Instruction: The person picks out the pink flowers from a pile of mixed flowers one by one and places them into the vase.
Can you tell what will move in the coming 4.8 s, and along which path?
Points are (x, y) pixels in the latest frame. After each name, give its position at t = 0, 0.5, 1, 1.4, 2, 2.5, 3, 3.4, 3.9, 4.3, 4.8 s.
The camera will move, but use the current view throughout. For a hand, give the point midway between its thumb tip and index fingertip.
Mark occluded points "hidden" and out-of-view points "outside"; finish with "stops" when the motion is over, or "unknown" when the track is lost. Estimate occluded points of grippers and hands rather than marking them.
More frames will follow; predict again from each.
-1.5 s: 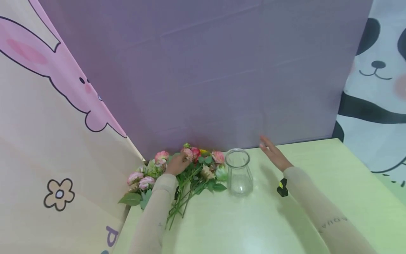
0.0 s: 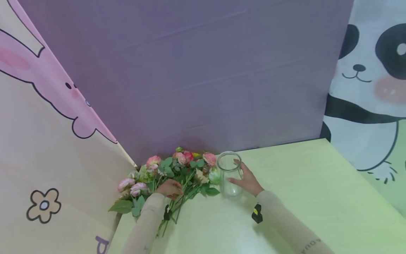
pink flower stem with a pink bud: (195, 169) (195, 169) (196, 169) (196, 170) (194, 168) (189, 161) (184, 157) (186, 153) (194, 149) (205, 147) (221, 146)
left hand: (183, 190) (185, 192) (185, 191) (188, 190) (188, 190) (186, 186) (185, 180) (188, 176) (197, 173) (207, 173) (223, 174)
right hand: (232, 169) (232, 169) (231, 169) (232, 169) (232, 169) (232, 169) (232, 169) (238, 167) (249, 158) (237, 162) (224, 166)

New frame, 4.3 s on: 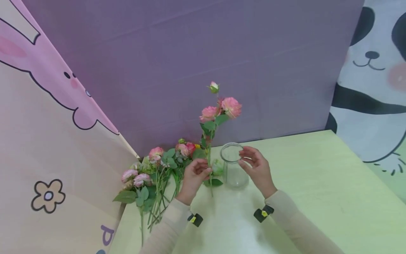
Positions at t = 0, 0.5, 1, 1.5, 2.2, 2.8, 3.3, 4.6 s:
pink flower stem with a pink bud: (209, 139) (226, 138) (234, 137) (235, 136) (238, 126) (245, 113) (248, 111) (249, 123)
left hand: (211, 166) (227, 167) (232, 167) (232, 165) (221, 162) (213, 165) (206, 169) (192, 175)
right hand: (241, 154) (229, 159) (231, 156) (233, 154) (235, 143) (241, 130) (243, 127) (245, 137)

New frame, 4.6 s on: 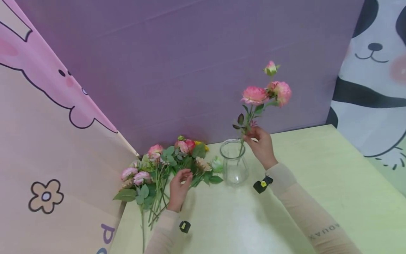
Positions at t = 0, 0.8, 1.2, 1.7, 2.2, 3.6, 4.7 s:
pink flower stem with a pink bud: (249, 119) (243, 124) (241, 125) (235, 127) (231, 127) (220, 133) (216, 140)
left hand: (192, 173) (182, 178) (177, 179) (169, 181) (162, 184) (159, 189) (161, 189)
right hand: (246, 134) (243, 140) (242, 141) (238, 144) (234, 144) (232, 150) (226, 151)

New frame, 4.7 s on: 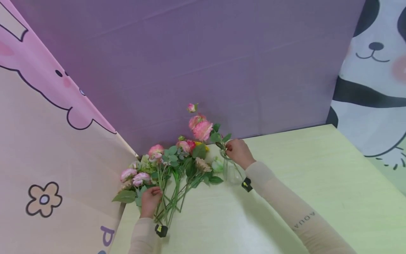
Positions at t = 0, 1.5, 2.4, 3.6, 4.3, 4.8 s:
pink flower stem with a green bud: (162, 167) (163, 165) (162, 161) (165, 152) (172, 145) (179, 141)
left hand: (161, 190) (168, 188) (168, 184) (175, 178) (183, 173) (190, 171)
right hand: (227, 151) (234, 143) (248, 151) (249, 166) (248, 171) (248, 173)

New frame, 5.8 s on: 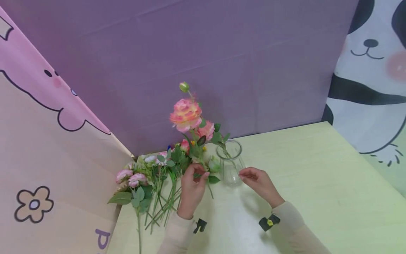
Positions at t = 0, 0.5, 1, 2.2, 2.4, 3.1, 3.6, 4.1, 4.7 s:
pink flower stem with a green bud: (195, 138) (209, 139) (224, 140) (237, 143) (241, 143) (245, 146) (246, 147) (250, 145) (255, 137)
left hand: (208, 170) (214, 170) (224, 172) (236, 175) (236, 175) (238, 179) (238, 179) (235, 181) (215, 182)
right hand: (241, 175) (240, 177) (236, 179) (234, 175) (235, 175) (237, 175) (239, 176) (239, 173) (244, 167)

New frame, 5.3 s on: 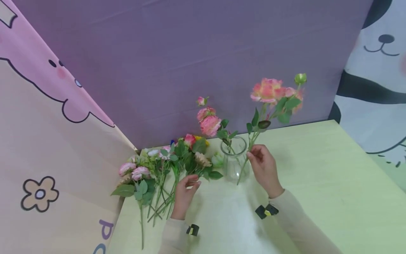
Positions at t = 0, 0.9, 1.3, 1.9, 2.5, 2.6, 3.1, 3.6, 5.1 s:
pink flower stem with a green bud: (261, 121) (263, 101) (265, 96) (266, 89) (270, 87) (270, 87) (265, 93) (255, 99) (230, 113)
left hand: (200, 179) (180, 184) (173, 183) (164, 184) (160, 186) (159, 187) (159, 186) (159, 186) (164, 188)
right hand: (250, 152) (249, 134) (249, 129) (251, 123) (253, 120) (253, 121) (251, 125) (247, 129) (233, 141)

